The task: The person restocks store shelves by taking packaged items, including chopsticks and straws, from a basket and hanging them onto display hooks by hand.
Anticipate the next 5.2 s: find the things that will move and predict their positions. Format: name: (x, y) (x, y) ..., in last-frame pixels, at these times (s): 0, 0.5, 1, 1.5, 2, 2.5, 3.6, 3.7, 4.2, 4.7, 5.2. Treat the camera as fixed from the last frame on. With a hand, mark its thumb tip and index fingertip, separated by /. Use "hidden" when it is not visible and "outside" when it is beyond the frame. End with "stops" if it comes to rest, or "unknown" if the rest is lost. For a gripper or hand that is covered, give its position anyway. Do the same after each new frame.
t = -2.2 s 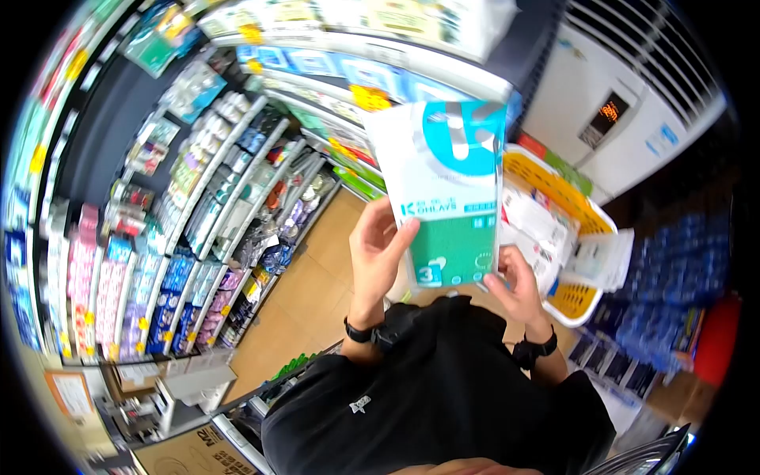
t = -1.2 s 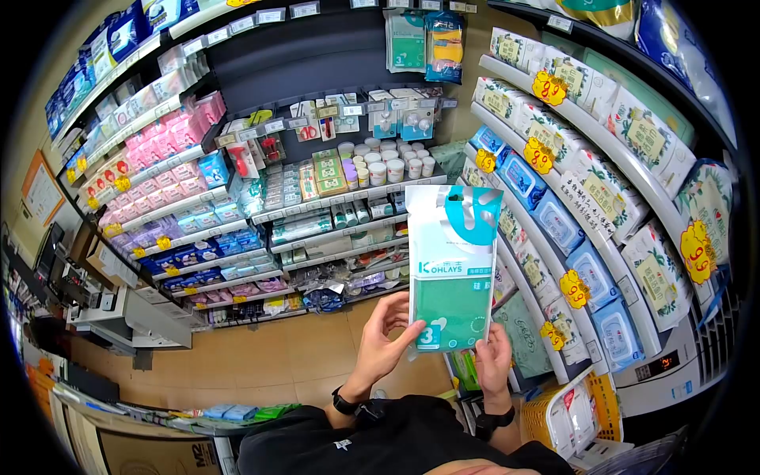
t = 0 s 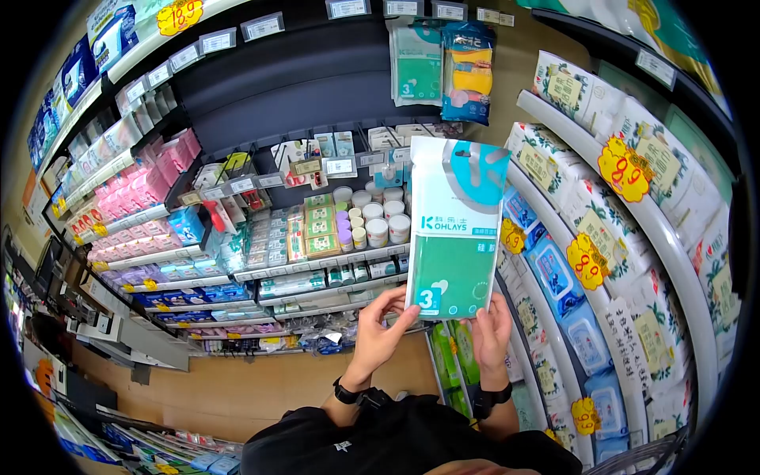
green and white Kohlays packet: (456, 228) (449, 149) (442, 91) (444, 80) (445, 73) (434, 71) (420, 66) stops
left hand: (416, 310)/(412, 291) (422, 215)/(413, 196) (417, 137)/(409, 123) (417, 123)/(410, 108) (419, 116)/(414, 103) (410, 115)/(399, 102) (392, 189)/(391, 178) (398, 201)/(398, 190) (405, 274)/(408, 266) (419, 345)/(426, 334) (392, 450)/(401, 440)
right hand: (479, 309)/(478, 293) (478, 214)/(475, 203) (469, 142)/(465, 134) (466, 127)/(464, 119) (468, 118)/(465, 111) (459, 109)/(456, 105) (435, 172)/(441, 143) (435, 197)/(436, 164) (459, 288)/(462, 251) (475, 379)/(484, 336) outside/(434, 453)

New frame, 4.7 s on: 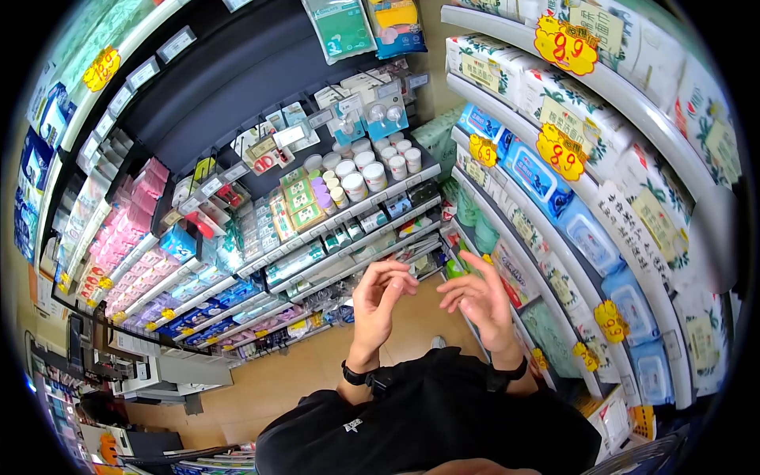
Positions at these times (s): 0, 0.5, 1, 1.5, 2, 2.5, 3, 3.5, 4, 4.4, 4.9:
pack of colorful chopsticks: hidden hidden hidden hidden hidden (627, 420) (626, 423) (636, 447) (628, 449) (585, 447) (454, 444)
left hand: (399, 278)/(404, 266) (405, 396)/(412, 383) (514, 464)/(525, 453) (604, 468)/(607, 461) (632, 435)/(635, 428) (623, 417)/(632, 405) (624, 421)/(628, 414) (636, 447)/(636, 443) (620, 462)/(627, 451) (568, 473)/(572, 461) outside/(437, 466)
right hand: (465, 301)/(465, 253) (437, 435)/(449, 391) outside/(530, 471) outside outside/(616, 472) (615, 474)/(621, 466) (613, 471)/(617, 463) (614, 469)/(620, 461) (602, 474)/(606, 471) (570, 474)/(573, 469) (467, 469)/(467, 462)

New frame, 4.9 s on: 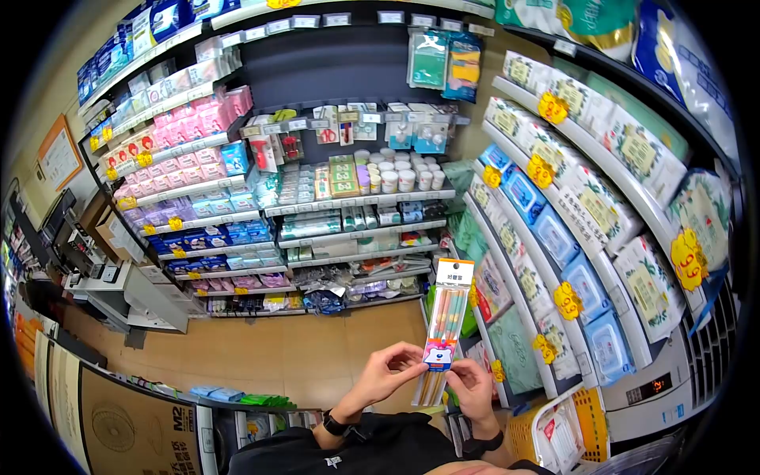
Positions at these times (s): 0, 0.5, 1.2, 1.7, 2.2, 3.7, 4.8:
pack of colorful chopsticks: (443, 332) (399, 281) (428, 177) (430, 115) (419, 62) (401, 54) (405, 68)
left hand: (423, 368)/(424, 356) (389, 317)/(388, 307) (421, 220)/(418, 213) (423, 163)/(421, 156) (415, 100)/(412, 95) (399, 98)/(394, 87) (398, 136)/(396, 128)
right hand: (447, 375)/(448, 367) (407, 345)/(409, 336) (437, 233)/(436, 227) (437, 161)/(434, 157) (426, 100)/(424, 97) (405, 77)/(403, 76) (413, 125)/(412, 113)

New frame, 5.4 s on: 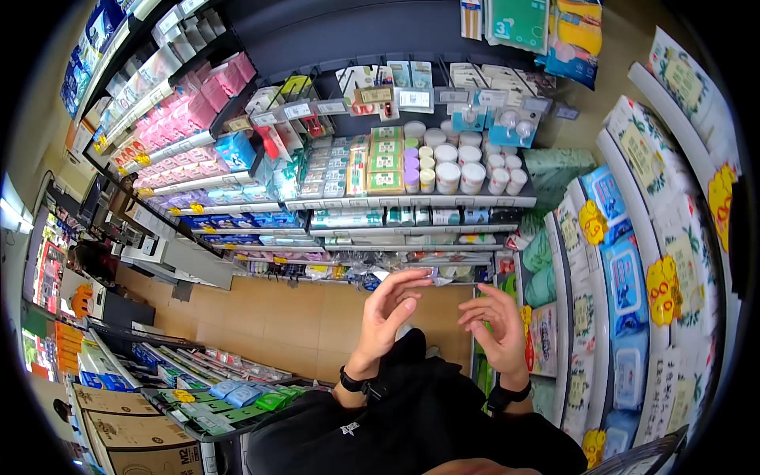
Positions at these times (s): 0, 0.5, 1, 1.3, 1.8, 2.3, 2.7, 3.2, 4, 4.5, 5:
left hand: (415, 301)/(420, 272) (394, 383)/(407, 358) (358, 464)/(372, 450) outside outside outside outside outside outside outside outside
right hand: (473, 324)/(480, 285) (440, 415)/(460, 377) outside outside outside outside outside outside unknown

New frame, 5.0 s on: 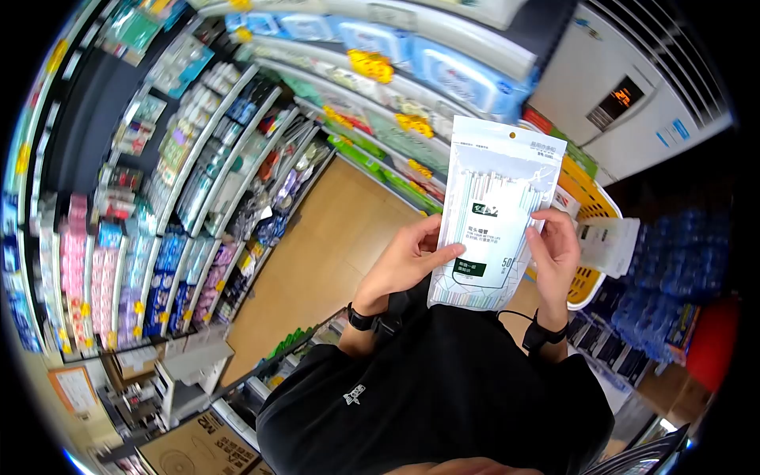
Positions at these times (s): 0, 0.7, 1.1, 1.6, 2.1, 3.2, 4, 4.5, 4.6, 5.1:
white bag of striped straws: (494, 215) (230, 253) (207, 237) (179, 174) (164, 123) (103, 82) (101, 77) stops
left hand: (460, 249)/(464, 228) (223, 297)/(222, 288) (212, 294)/(212, 285) (194, 232)/(191, 226) (178, 173)/(177, 170) (111, 116)/(112, 114) (108, 110)/(111, 109) (107, 113)/(108, 110) (105, 117)/(105, 116) (106, 127)/(102, 129)
right hand: (528, 232)/(535, 217) (280, 303)/(273, 275) (249, 287)/(244, 264) (214, 214)/(212, 189) (191, 145)/(192, 131) (121, 91)/(121, 81) (118, 87)/(118, 78) (117, 85)/(118, 77) stops

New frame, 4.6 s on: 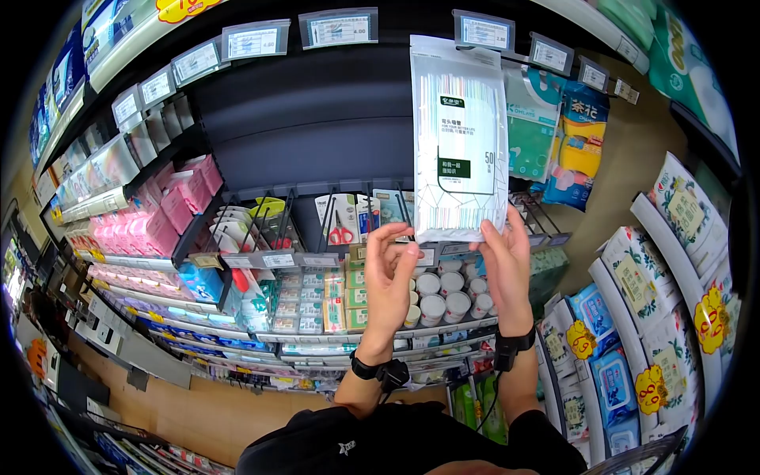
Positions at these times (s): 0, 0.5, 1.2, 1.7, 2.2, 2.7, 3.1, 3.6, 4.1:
white bag of striped straws: (460, 140) (436, 115) stops
left hand: (411, 244)/(404, 226) (392, 263)/(373, 237) (405, 318)/(392, 292) (446, 437)/(450, 411) outside outside outside unknown
right hand: (486, 222)/(488, 200) (457, 172)/(455, 163) (449, 325)/(459, 279) (507, 427)/(487, 399) outside outside unknown

